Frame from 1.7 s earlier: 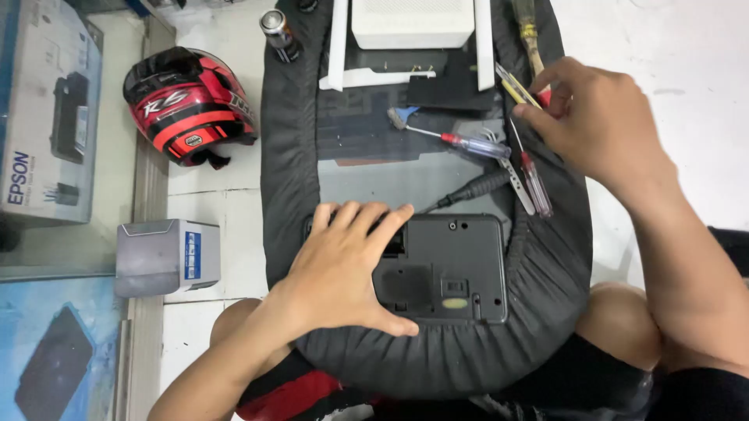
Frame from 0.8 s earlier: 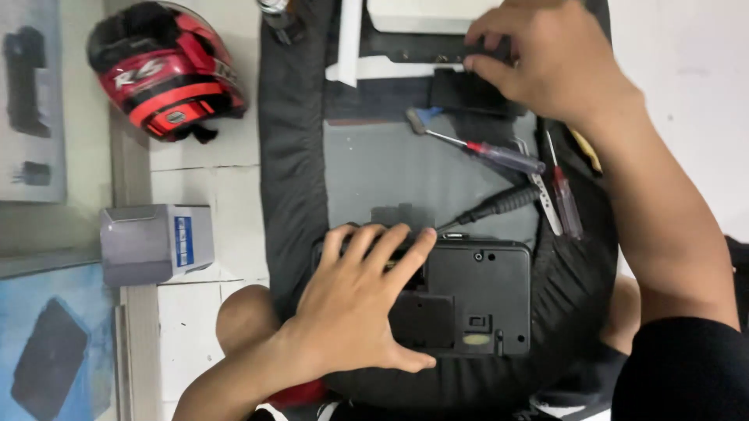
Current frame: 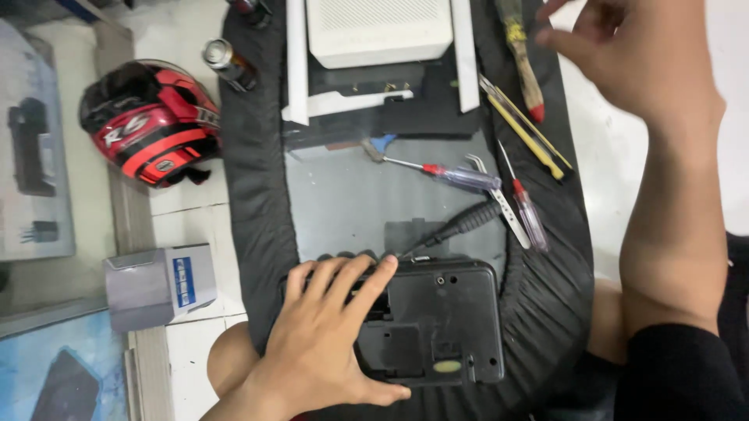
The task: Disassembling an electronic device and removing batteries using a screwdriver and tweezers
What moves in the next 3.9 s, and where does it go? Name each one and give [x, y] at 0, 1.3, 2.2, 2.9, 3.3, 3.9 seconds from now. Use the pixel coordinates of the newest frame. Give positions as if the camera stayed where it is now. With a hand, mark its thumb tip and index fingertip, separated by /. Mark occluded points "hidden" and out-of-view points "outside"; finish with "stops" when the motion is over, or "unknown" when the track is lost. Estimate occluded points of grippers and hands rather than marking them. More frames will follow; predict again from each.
black electronic device with open battery compartment: [396, 324] [396, 324] [387, 324] [368, 330] [411, 318] [373, 322]
left hand: [405, 395]/[390, 260] [406, 398]/[386, 265] outside/[295, 260] [310, 418]/[275, 281] [389, 406]/[334, 302] [416, 402]/[421, 372]
right hand: [544, 34]/[564, 35] [447, 209]/[452, 184] [459, 391]/[427, 259] [467, 384]/[430, 260] stops

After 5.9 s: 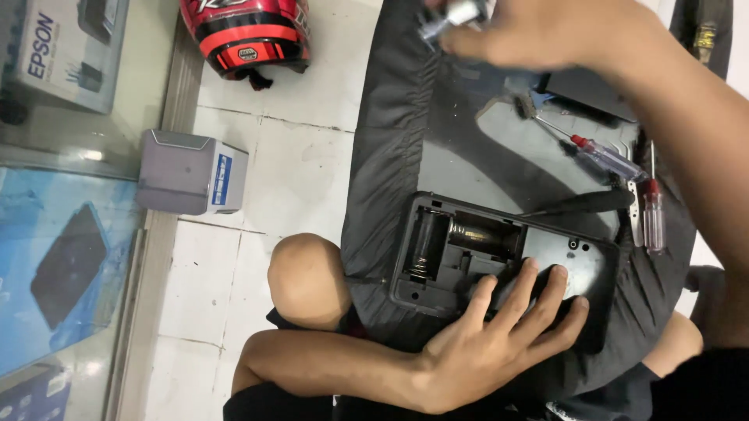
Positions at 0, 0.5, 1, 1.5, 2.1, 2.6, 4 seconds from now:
black cylindrical battery: [454, 16] [522, 220] [499, 228] [496, 228] [495, 229] [496, 229] [490, 225]
right hand: [448, 37]/[440, 25] [517, 249]/[502, 207] [504, 269]/[487, 208] [541, 251]/[533, 231] [532, 244]/[519, 232] [528, 257]/[521, 235] [527, 260]/[519, 234]

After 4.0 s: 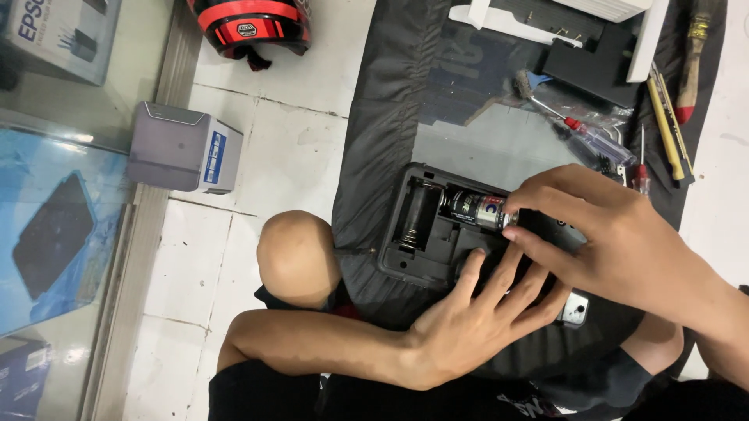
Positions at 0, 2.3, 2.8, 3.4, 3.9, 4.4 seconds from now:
black cylindrical battery: [480, 209] hidden hidden outside outside hidden
left hand: [525, 304]/[565, 280] [532, 322]/[576, 283] [531, 339]/[559, 284] [519, 340]/[576, 288] [519, 340]/[573, 287] [523, 333]/[576, 282]

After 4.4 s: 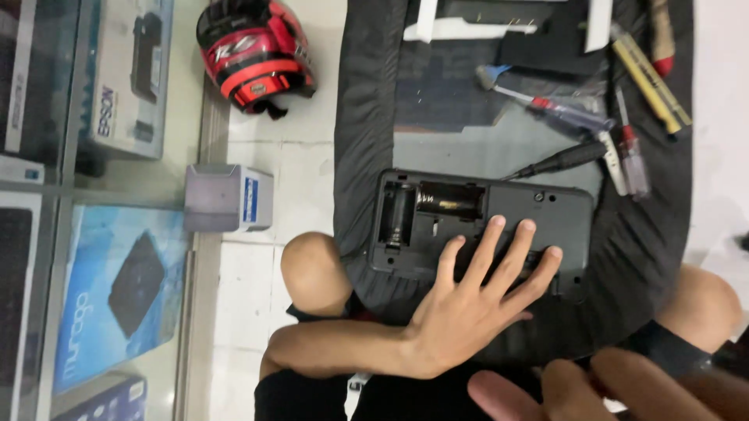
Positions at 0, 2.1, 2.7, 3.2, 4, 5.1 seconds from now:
left hand: [530, 315]/[555, 253] [533, 311]/[556, 252] [531, 277]/[554, 247] [528, 273]/[552, 248] [531, 281]/[554, 248] [525, 278]/[553, 249]

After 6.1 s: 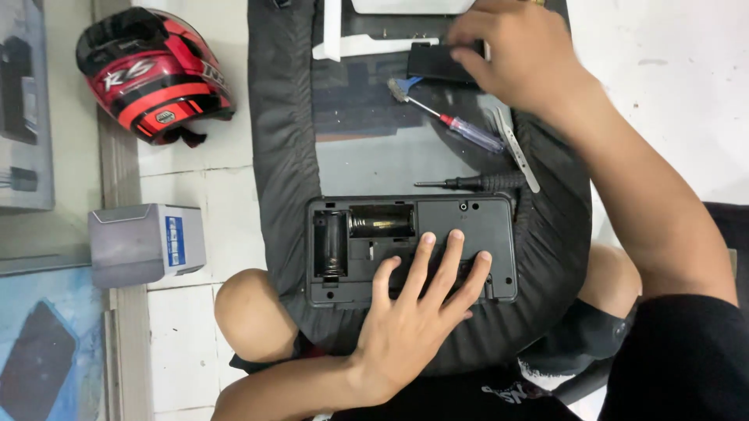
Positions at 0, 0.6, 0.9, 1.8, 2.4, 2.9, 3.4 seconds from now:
left hand: [472, 310]/[485, 256] [473, 300]/[483, 257] [459, 294]/[484, 258] [472, 300]/[478, 258] [455, 293]/[479, 254] stops
right hand: [463, 54]/[456, 47] [430, 30]/[426, 41] [430, 28]/[427, 37] [440, 22]/[444, 17] [469, 193]/[462, 183] [480, 214]/[472, 206] [492, 215]/[483, 196]

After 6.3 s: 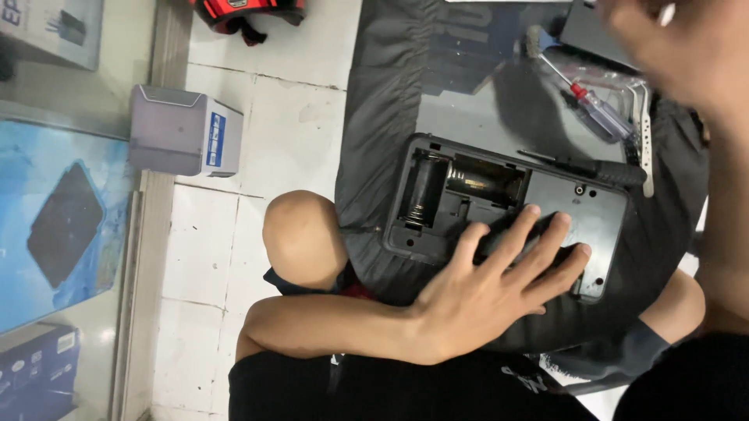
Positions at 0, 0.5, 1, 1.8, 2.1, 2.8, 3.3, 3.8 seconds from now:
black electronic device with open battery compartment: [506, 218] [517, 217] [525, 223] [521, 205] [497, 205] [481, 193] stops
small metal screw: hidden [607, 220] [567, 244] [592, 218] [579, 216] hidden hidden hidden
left hand: [543, 306]/[584, 251] [489, 291]/[574, 206] [468, 255]/[577, 192] [532, 287]/[546, 240] [520, 277]/[550, 246] [512, 299]/[535, 275] [524, 314]/[525, 275] [529, 288]/[552, 251]
right hand: outside/[625, 8] [615, 230]/[625, 204] [581, 250]/[580, 245] [602, 224]/[618, 211] [591, 220]/[600, 205] [417, 257]/[396, 231] [416, 249]/[384, 238] [561, 318]/[558, 167]

